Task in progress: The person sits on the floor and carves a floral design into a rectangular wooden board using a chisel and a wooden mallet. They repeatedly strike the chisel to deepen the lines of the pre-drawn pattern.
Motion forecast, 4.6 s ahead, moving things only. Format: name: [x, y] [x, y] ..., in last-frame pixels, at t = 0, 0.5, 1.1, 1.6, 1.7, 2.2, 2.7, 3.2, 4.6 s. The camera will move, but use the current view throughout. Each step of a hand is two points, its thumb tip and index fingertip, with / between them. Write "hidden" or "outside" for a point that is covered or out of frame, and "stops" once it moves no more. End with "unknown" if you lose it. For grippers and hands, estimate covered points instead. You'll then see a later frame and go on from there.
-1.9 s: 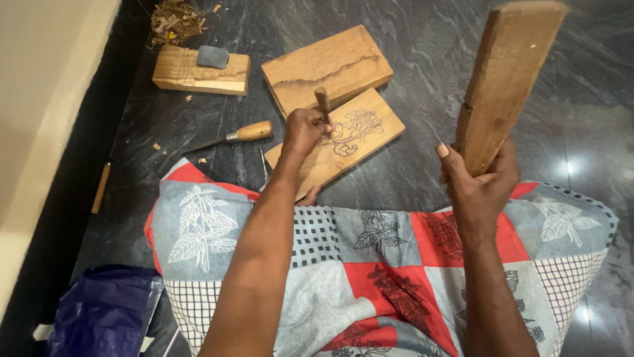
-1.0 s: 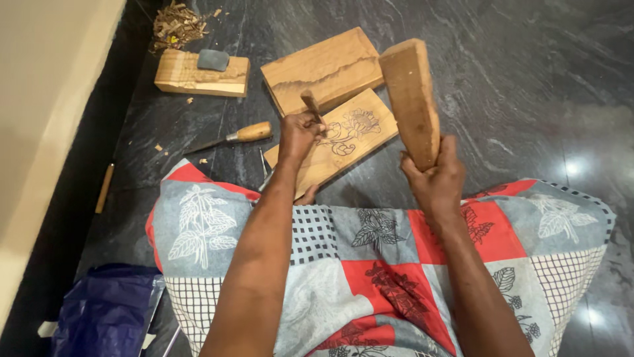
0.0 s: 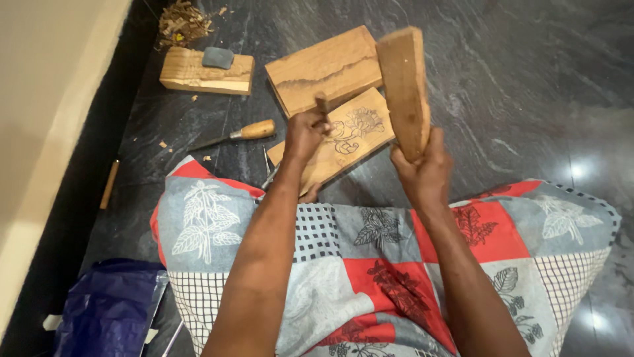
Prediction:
flat wooden mallet: [405, 93] [413, 98] [401, 92] [406, 103] [403, 102] [400, 103] [397, 106] [443, 66] [404, 103]
small chisel with dark wooden handle: [323, 109] [320, 108] [336, 118] [315, 106] [318, 108] [320, 106] [319, 105] [328, 115] [323, 109]
right hand: [397, 145]/[421, 137] [403, 147]/[428, 141] [386, 141]/[419, 126] [395, 151]/[422, 147] [395, 151]/[424, 146] [393, 153]/[421, 144] [391, 155]/[418, 147] [398, 125]/[439, 121] [394, 153]/[423, 147]

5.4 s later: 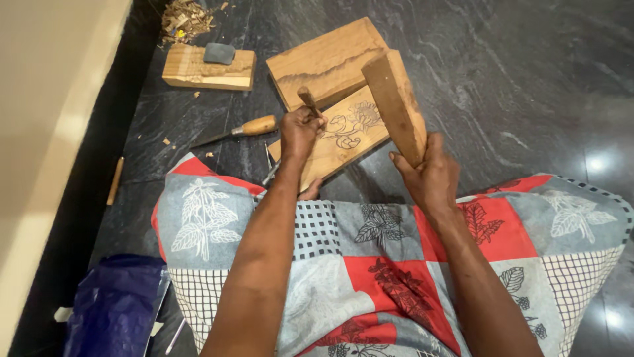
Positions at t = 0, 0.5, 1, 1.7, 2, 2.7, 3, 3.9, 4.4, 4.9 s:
flat wooden mallet: [397, 107] [398, 106] [427, 64] [395, 110] [389, 116] [396, 75] [345, 101] [399, 131] stops
small chisel with dark wooden handle: [312, 105] [312, 104] [327, 112] [307, 107] [308, 108] [320, 108] [325, 117] [312, 107] [311, 105] [316, 106]
right hand: [393, 156]/[422, 146] [395, 155]/[424, 146] [399, 123]/[432, 112] [394, 157]/[423, 147] [390, 159]/[417, 149] [392, 128]/[423, 118] [373, 129]/[384, 110] [386, 165]/[396, 165] stops

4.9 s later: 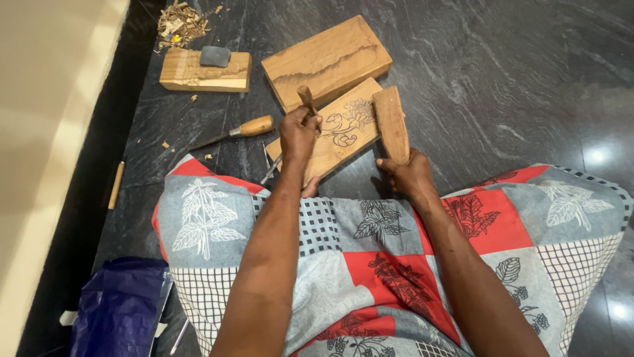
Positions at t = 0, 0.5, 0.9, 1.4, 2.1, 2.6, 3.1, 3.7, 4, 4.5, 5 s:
flat wooden mallet: [392, 126] [386, 76] [355, 94] [436, 169] [434, 158] [427, 153] [425, 152] [426, 151] [427, 152] [404, 82] [417, 104]
small chisel with dark wooden handle: [310, 104] [321, 105] [324, 104] [279, 129] [287, 76] [308, 117] [309, 116] [311, 118] [314, 120] [335, 127] [305, 121]
left hand: [318, 116]/[319, 116] [326, 119]/[323, 113] [324, 116]/[323, 112] [296, 128]/[294, 126] [309, 73]/[309, 67] [320, 130]/[319, 126] [323, 130]/[322, 126] [325, 131]/[324, 130] [326, 133]/[323, 131] [332, 138]/[335, 130] [319, 134]/[317, 135]
right hand: [380, 161]/[391, 158] [380, 130]/[410, 118] [378, 136]/[396, 115] [418, 178]/[420, 189] [418, 167]/[419, 177] [412, 167]/[414, 178] [410, 167]/[413, 175] [410, 166]/[413, 174] [410, 166]/[413, 174] [394, 138]/[414, 120] [398, 156]/[420, 139]

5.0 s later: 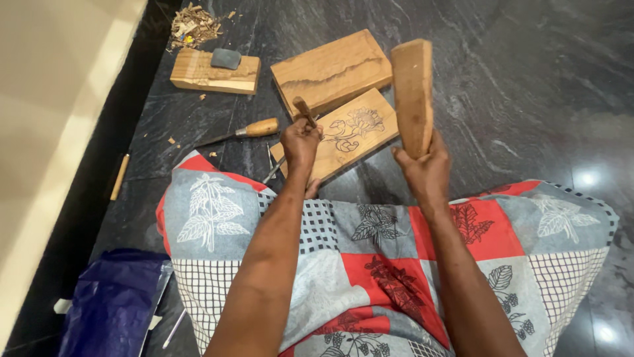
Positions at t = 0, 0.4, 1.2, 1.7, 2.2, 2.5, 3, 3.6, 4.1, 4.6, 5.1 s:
flat wooden mallet: [414, 99] [409, 95] [388, 96] [448, 60] [422, 135] [431, 146] [423, 143] stops
small chisel with dark wooden handle: [307, 115] [310, 113] [313, 116] [326, 118] [278, 108] [310, 106] [319, 106] [327, 117] [344, 113] [352, 101] [357, 103]
left hand: [319, 128]/[318, 129] [319, 127]/[319, 126] [325, 127]/[321, 128] [327, 129]/[328, 119] [299, 113]/[297, 112] [324, 119]/[324, 116] [332, 117]/[332, 115] [338, 123]/[337, 123] [354, 124]/[356, 121] [359, 117]/[360, 114] [361, 117]/[364, 115]
right hand: [395, 147]/[415, 132] [390, 145]/[410, 129] [380, 142]/[407, 135] [409, 106]/[435, 88] [410, 161]/[415, 168] [421, 155]/[421, 167] [415, 153]/[414, 163] stops

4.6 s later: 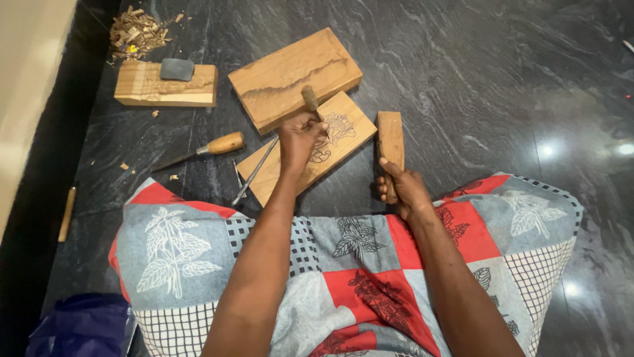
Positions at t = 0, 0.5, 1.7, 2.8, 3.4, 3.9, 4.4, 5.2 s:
flat wooden mallet: [391, 147] [391, 147] [392, 147] [358, 48] [390, 76] [440, 105] [423, 40] [432, 122]
small chisel with dark wooden handle: [315, 107] [322, 108] [328, 104] [334, 104] [345, 115] [327, 105] [339, 107] [317, 114]
left hand: [324, 123]/[325, 120] [327, 123]/[330, 120] [330, 121]/[334, 123] [331, 123]/[335, 121] [336, 126]/[337, 123] [332, 120]/[336, 122] [338, 124]/[339, 120] [327, 129]/[330, 125]
right hand: [384, 160]/[384, 171] [384, 160]/[383, 170] [384, 161]/[384, 172] [396, 82]/[402, 62] [415, 125]/[426, 98] [417, 156]/[437, 140] [412, 80]/[425, 56] [417, 172]/[433, 154]

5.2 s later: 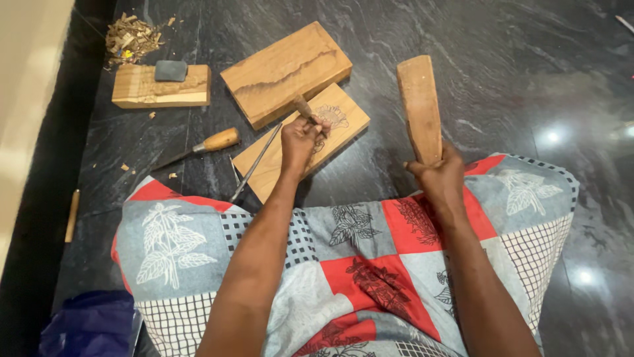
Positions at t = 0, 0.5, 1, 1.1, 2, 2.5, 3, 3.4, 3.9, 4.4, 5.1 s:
flat wooden mallet: [421, 111] [416, 110] [425, 66] [461, 44] [429, 36] [401, 45] [350, 84] [405, 42] [362, 54] [426, 36] [415, 43]
small chisel with dark wooden handle: [309, 112] [314, 111] [322, 110] [327, 111] [329, 108] [318, 107] [333, 108] [320, 109] [328, 107] [324, 108] [318, 112]
left hand: [320, 126]/[323, 122] [322, 123]/[325, 120] [325, 124]/[330, 122] [327, 124]/[330, 123] [327, 124]/[332, 121] [326, 120]/[329, 120] [331, 122]/[335, 116] [327, 121]/[331, 122] stops
right hand: [410, 162]/[425, 144] [407, 162]/[425, 144] [406, 129]/[430, 104] [410, 88]/[439, 68] [404, 79]/[428, 48] [418, 100]/[436, 73] [398, 104]/[400, 85] [416, 92]/[436, 64] [407, 99]/[412, 79] [424, 76]/[448, 50] [425, 88]/[445, 62]

